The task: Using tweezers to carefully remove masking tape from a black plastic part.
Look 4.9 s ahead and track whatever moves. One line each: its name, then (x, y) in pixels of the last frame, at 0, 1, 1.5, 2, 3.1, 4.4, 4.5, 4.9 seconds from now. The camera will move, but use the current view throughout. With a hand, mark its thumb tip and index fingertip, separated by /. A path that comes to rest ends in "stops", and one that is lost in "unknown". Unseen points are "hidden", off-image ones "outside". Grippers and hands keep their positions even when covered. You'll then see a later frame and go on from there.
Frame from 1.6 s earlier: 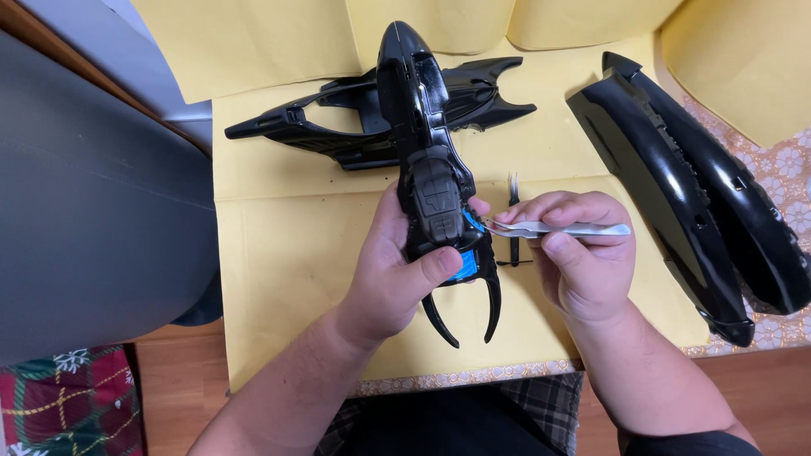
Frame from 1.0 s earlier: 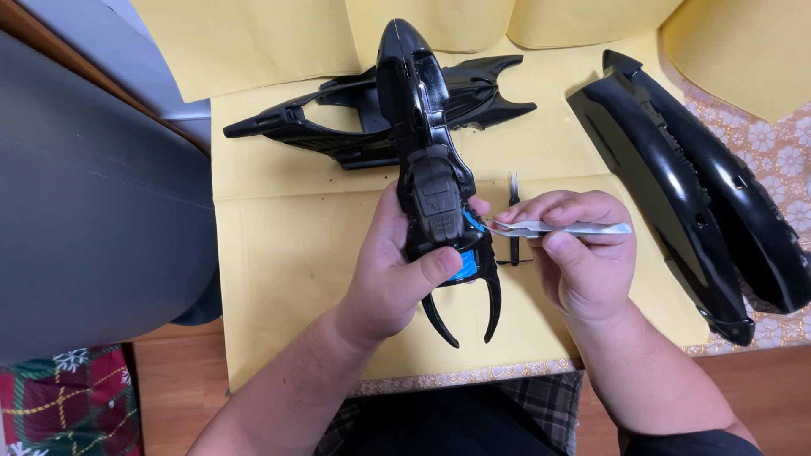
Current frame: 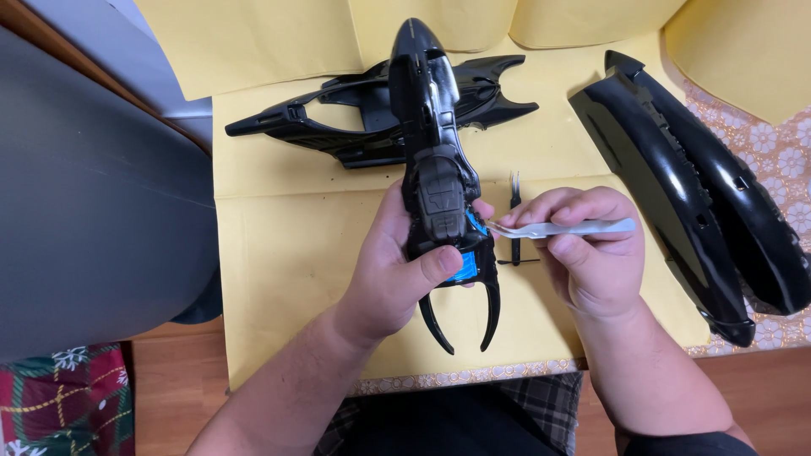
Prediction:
black plastic model part with two prongs and blue tape: (438, 185) (438, 186) (438, 185) (438, 186) (438, 185) (456, 191) (467, 197) (479, 214)
left hand: (460, 252)/(449, 183) (458, 251)/(458, 189) (458, 249)/(455, 188) (458, 251)/(456, 189) (458, 249)/(456, 187) (487, 279)/(461, 196) (496, 287)/(473, 203) (507, 299)/(484, 210)
right hand: (551, 244)/(561, 220) (550, 248)/(554, 227) (549, 245)/(550, 221) (554, 240)/(555, 219) (555, 240)/(553, 217) (573, 251)/(543, 236) (536, 231)/(525, 230) (518, 245)/(518, 245)

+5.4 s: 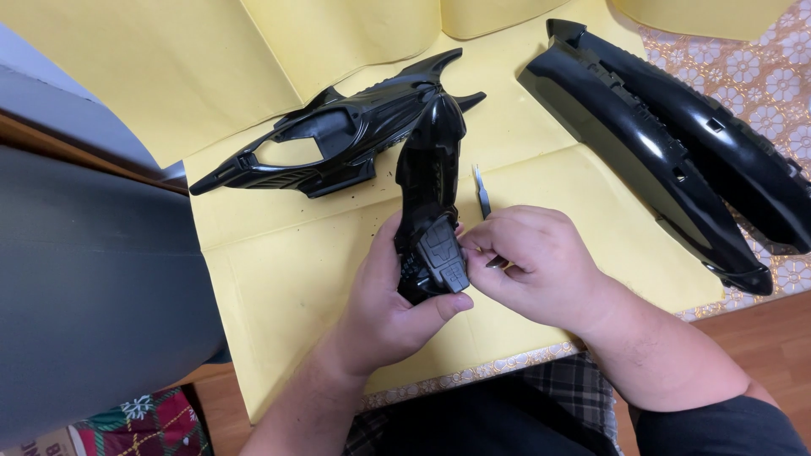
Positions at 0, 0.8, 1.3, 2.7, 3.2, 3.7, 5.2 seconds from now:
black plastic model part with two prongs and blue tape: (430, 225) (424, 218) (419, 215) (424, 217) (420, 213) (426, 217) (400, 207)
left hand: (470, 298)/(442, 226) (464, 293)/(435, 217) (458, 291)/(432, 216) (464, 289)/(431, 214) (460, 285)/(430, 213) (466, 287)/(435, 212) (406, 266)/(407, 183)
right hand: (477, 244)/(472, 252) (480, 239)/(471, 247) (467, 240)/(468, 241) (474, 241)/(465, 245) (470, 240)/(466, 243) (469, 242)/(469, 247) (511, 212)/(497, 230)

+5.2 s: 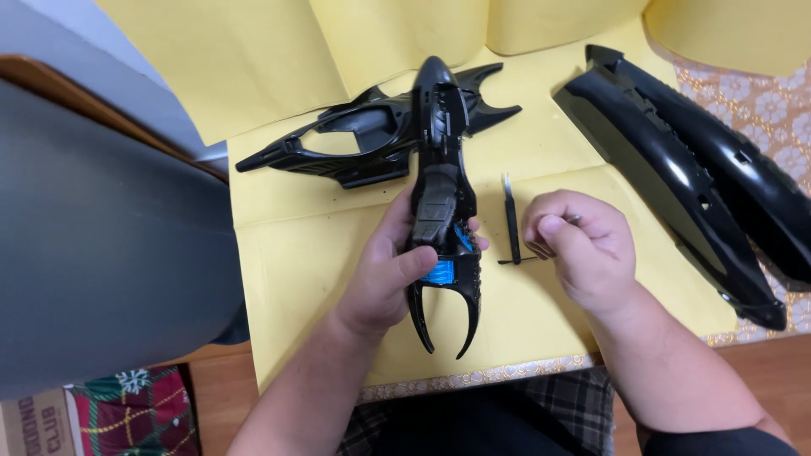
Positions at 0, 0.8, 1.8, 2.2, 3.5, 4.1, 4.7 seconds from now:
black plastic model part with two prongs and blue tape: (441, 200) (430, 206) (441, 192) (447, 195) (434, 188) (424, 183) (405, 178)
silver curved tweezers: (565, 224) (575, 238) hidden hidden (570, 199) (542, 199) (506, 238)
left hand: (443, 254)/(447, 180) (401, 263)/(427, 167) (460, 245)/(417, 152) (466, 248)/(425, 155) (443, 243)/(410, 156) (442, 233)/(400, 152) (429, 222)/(382, 148)
right hand: (543, 217)/(527, 234) (626, 165)/(563, 204) (473, 228)/(475, 219) (483, 209)/(478, 222) (583, 163)/(555, 197) (536, 202)/(538, 192) (501, 246)/(493, 234)

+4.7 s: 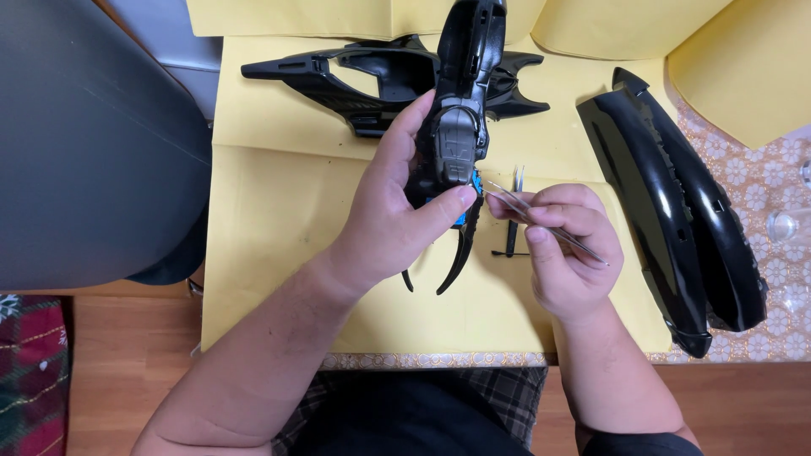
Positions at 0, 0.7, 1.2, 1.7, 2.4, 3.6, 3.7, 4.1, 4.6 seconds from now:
silver curved tweezers: (545, 225) (532, 231) stops
right hand: (536, 232)/(532, 218) (519, 231)/(520, 222) (518, 234)/(520, 223) (521, 235)/(523, 224) (518, 232)/(518, 221) (518, 229)/(519, 217) (521, 231)/(525, 218) (517, 236)/(518, 223) (518, 237)/(519, 224)

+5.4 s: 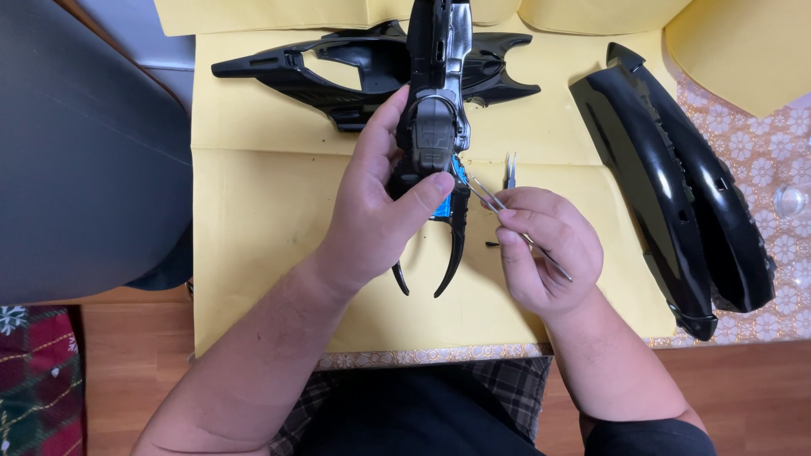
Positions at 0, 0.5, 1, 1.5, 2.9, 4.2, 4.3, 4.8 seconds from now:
black plastic model part with two prongs and blue tape: (432, 127) (433, 127) (432, 129) (434, 128) (446, 140) stops
silver curved tweezers: (520, 229) (519, 226) (519, 228) (518, 225) (550, 186) stops
left hand: (447, 176)/(414, 91) (448, 178)/(414, 95) (446, 177)/(413, 95) (443, 176)/(412, 98) (465, 208)/(421, 104) stops
right hand: (508, 230)/(509, 217) (508, 224)/(507, 213) (508, 227)/(507, 217) (508, 224)/(507, 213) (550, 192)/(545, 180) stops

